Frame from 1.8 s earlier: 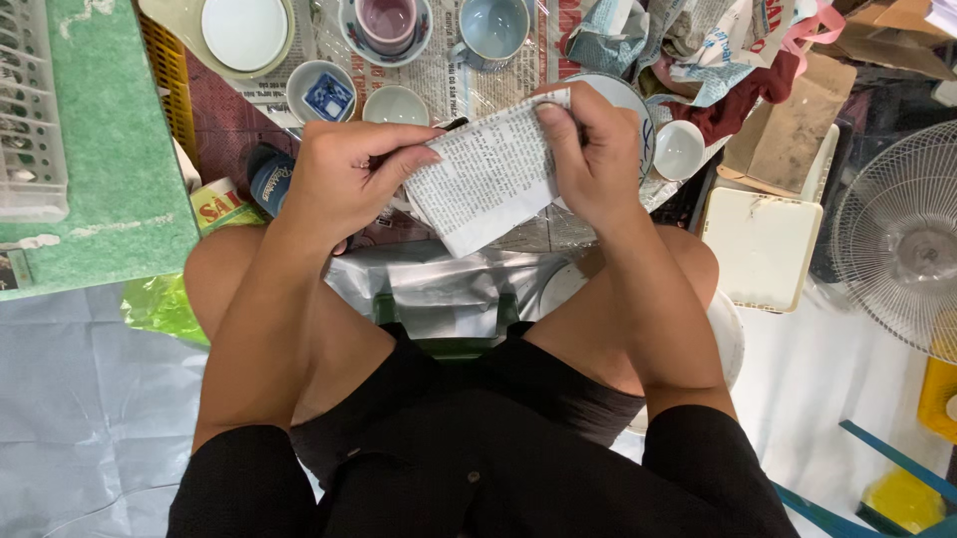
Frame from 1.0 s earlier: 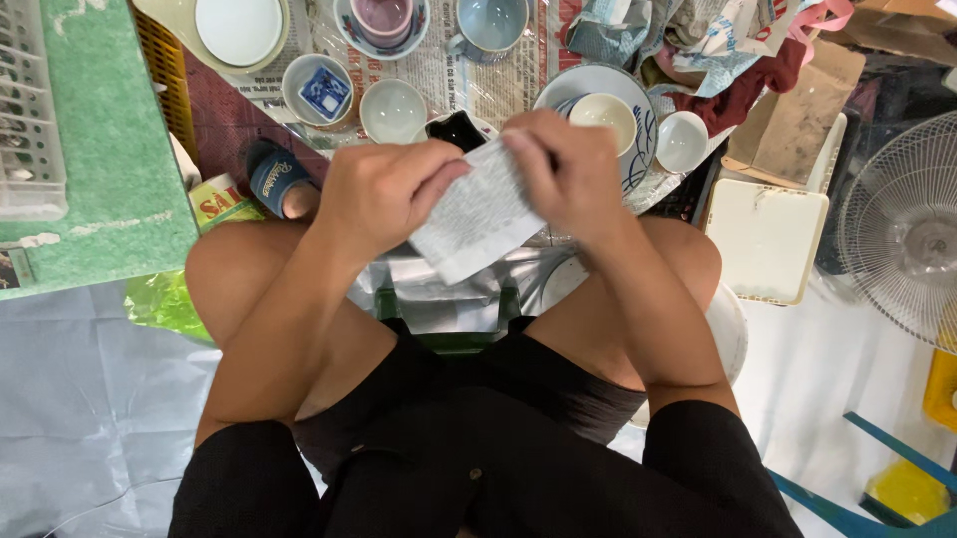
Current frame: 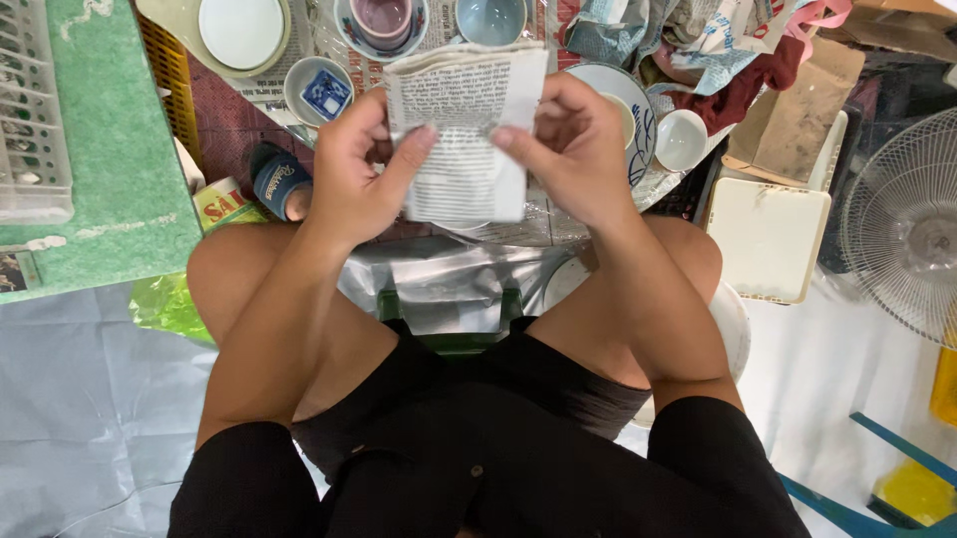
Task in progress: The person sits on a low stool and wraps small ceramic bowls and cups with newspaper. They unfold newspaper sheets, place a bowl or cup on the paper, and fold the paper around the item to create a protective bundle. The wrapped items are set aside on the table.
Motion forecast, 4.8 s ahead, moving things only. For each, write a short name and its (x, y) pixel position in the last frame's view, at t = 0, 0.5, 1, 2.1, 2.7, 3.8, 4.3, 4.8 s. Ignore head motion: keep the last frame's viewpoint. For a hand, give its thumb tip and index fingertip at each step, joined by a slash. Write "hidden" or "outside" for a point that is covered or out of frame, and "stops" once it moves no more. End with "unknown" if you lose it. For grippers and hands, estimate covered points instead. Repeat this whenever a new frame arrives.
folded black-and-white newspaper sheet: (464, 134) (466, 152) (465, 153) (447, 124) (461, 198) hidden hidden hidden
left hand: (432, 138)/(431, 114) (391, 148)/(423, 155) (419, 162)/(432, 134) (417, 146)/(405, 118) (457, 170)/(449, 153) unknown
right hand: (496, 142)/(504, 96) (538, 121)/(533, 120) (496, 147)/(495, 121) (493, 132)/(482, 129) (484, 156)/(473, 140) (389, 318)/(355, 299) (383, 347)/(352, 328) (372, 327)/(342, 312)

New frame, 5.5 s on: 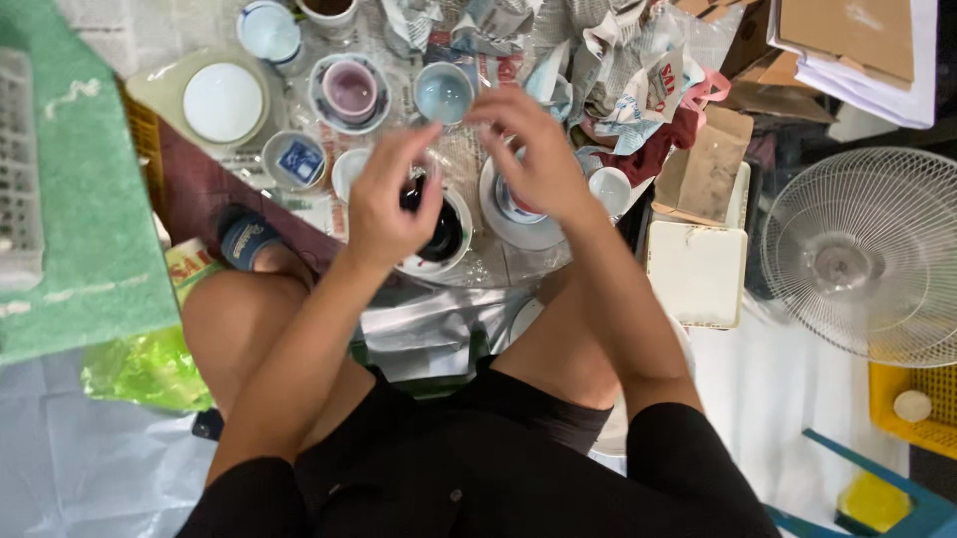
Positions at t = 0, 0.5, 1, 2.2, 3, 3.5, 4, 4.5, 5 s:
newspaper sheet with blue headline: (495, 22) (485, 31) (507, 13) (419, 189) (458, 231) (452, 194) (455, 195) (277, 124) (289, 139)
white ceramic mug: hidden hidden hidden hidden hidden hidden hidden (512, 146) (483, 125)
left hand: (441, 174)/(443, 123) (468, 212)/(481, 170) (444, 177)/(412, 102) (425, 212)/(400, 142) (452, 291)/(474, 213) (383, 266)/(439, 203) (397, 213)/(435, 190) (196, 138)/(213, 99) (196, 140)/(218, 96)
right hand: (482, 133)/(473, 114) (511, 50)/(517, 26) (526, 72)/(541, 44) (446, 278)/(482, 234) (509, 241)/(527, 228) (558, 145)/(560, 159) (468, 268)/(492, 221) (502, 203)/(539, 172) (467, 166)/(493, 147)

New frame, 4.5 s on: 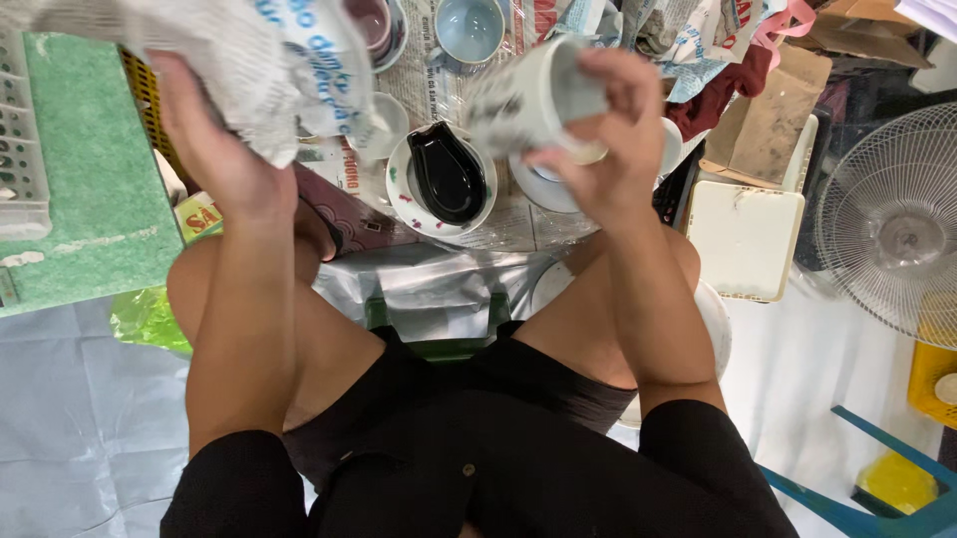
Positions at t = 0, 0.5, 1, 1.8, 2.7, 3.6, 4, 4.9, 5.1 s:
newspaper sheet with blue headline: (262, 63) (274, 81) (307, 89) (326, 94) (451, 134) (421, 98) (447, 221) (429, 187) (428, 174)
white ceramic mug: (531, 99) (502, 70) (498, 72) (486, 82) hidden hidden (479, 83) stops
left hand: (176, 76)/(195, 30) (170, 79)/(196, 26) (203, 88)/(242, 51) (224, 91)/(255, 53) (386, 117)/(398, 86) (270, 64)/(248, 41) (395, 143)/(395, 124) (316, 84)/(314, 75) (308, 73)/(303, 62)
right hand: (516, 165)/(562, 131) (482, 118)/(512, 97) (479, 118)/(508, 100) (484, 120)/(496, 106) (490, 163)/(529, 69) (552, 94)/(622, 42) (528, 124)/(535, 97) (502, 161)/(502, 137) (525, 144)/(519, 122)

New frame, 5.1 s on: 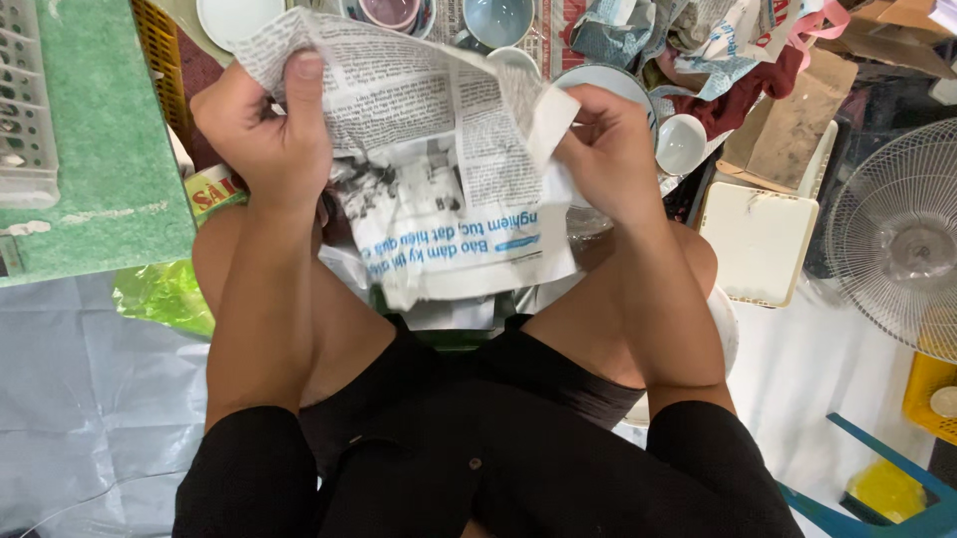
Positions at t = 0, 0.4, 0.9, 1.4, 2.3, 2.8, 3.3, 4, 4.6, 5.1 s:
newspaper sheet with blue headline: (441, 164) (477, 175) (489, 172) (472, 178) (462, 120) (420, 91) (425, 129) (478, 147) (471, 246) (499, 205)
left hand: (323, 56)/(317, 44) (395, 126)/(388, 93) (343, 111)/(363, 103) (391, 135)/(369, 65) (353, 114)/(357, 99) (291, 97)/(310, 89) (311, 70)/(274, 14) (379, 121)/(360, 79) (467, 202)/(462, 182) (447, 191)/(424, 186)
right hand: (540, 136)/(535, 114) (581, 111)/(594, 84) (587, 114)/(606, 95) (612, 112)/(607, 133) (588, 118)/(612, 99) (545, 135)/(540, 128) (524, 158)/(583, 75) (572, 133)/(593, 125) (513, 192)/(519, 178) (592, 121)/(587, 115)

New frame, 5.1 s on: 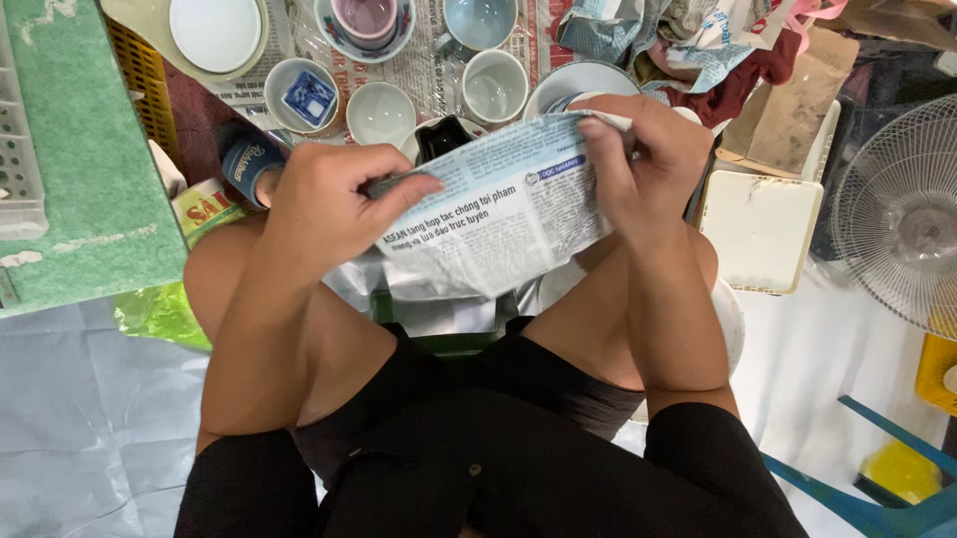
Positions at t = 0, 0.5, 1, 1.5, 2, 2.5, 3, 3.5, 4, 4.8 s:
newspaper sheet with blue headline: (490, 206) (530, 164) (486, 236) (456, 210) (472, 115) (452, 125) (464, 154) (471, 194) (493, 214) (485, 147)
left hand: (437, 193)/(413, 188) (461, 189)/(465, 144) (464, 247)/(462, 184) (428, 178)/(417, 171) (412, 121)/(410, 117) (396, 122)/(394, 100) (369, 142)/(395, 151) (457, 167)/(453, 145) (472, 192)/(469, 169) (444, 148)/(443, 113)
right hand: (586, 116)/(580, 110) (677, 55)/(673, 47) (523, 188)/(522, 174) (535, 155)/(544, 142) (512, 155)/(510, 106) (523, 126)/(521, 87) (543, 115)/(523, 88) (493, 153)/(487, 138) (523, 151)/(516, 128) (528, 120)/(533, 102)

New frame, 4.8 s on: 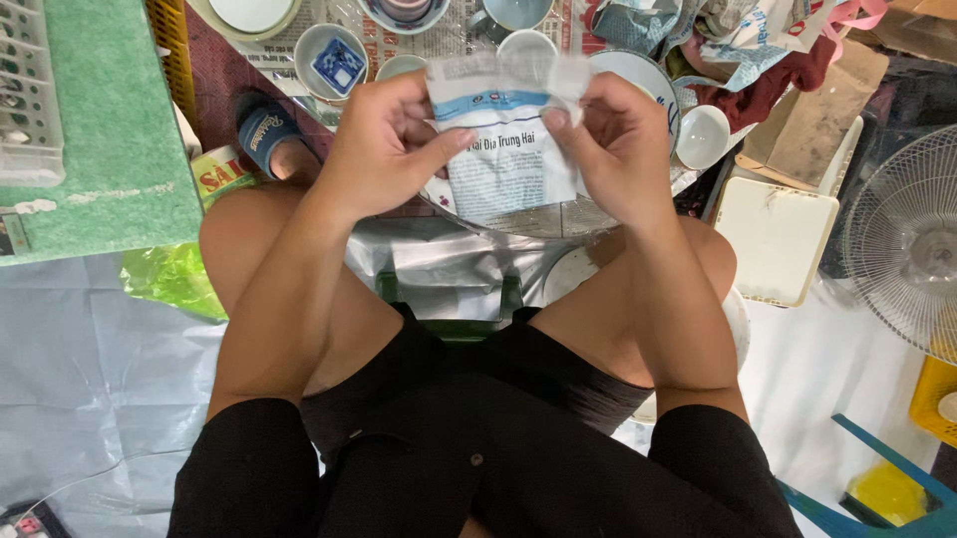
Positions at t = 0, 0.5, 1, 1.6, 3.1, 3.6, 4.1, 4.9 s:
newspaper sheet with blue headline: (505, 139) (511, 139) (487, 157) (475, 158) hidden hidden hidden hidden
left hand: (466, 136)/(468, 102) (437, 130)/(463, 139) (482, 141)/(477, 126) (473, 132)/(473, 108) unknown
right hand: (549, 116)/(555, 98) (571, 112)/(560, 89) (506, 154)/(506, 136) (507, 127)/(510, 115) (401, 297)/(377, 289) (371, 357)/(346, 349) (375, 294)/(349, 283) outside

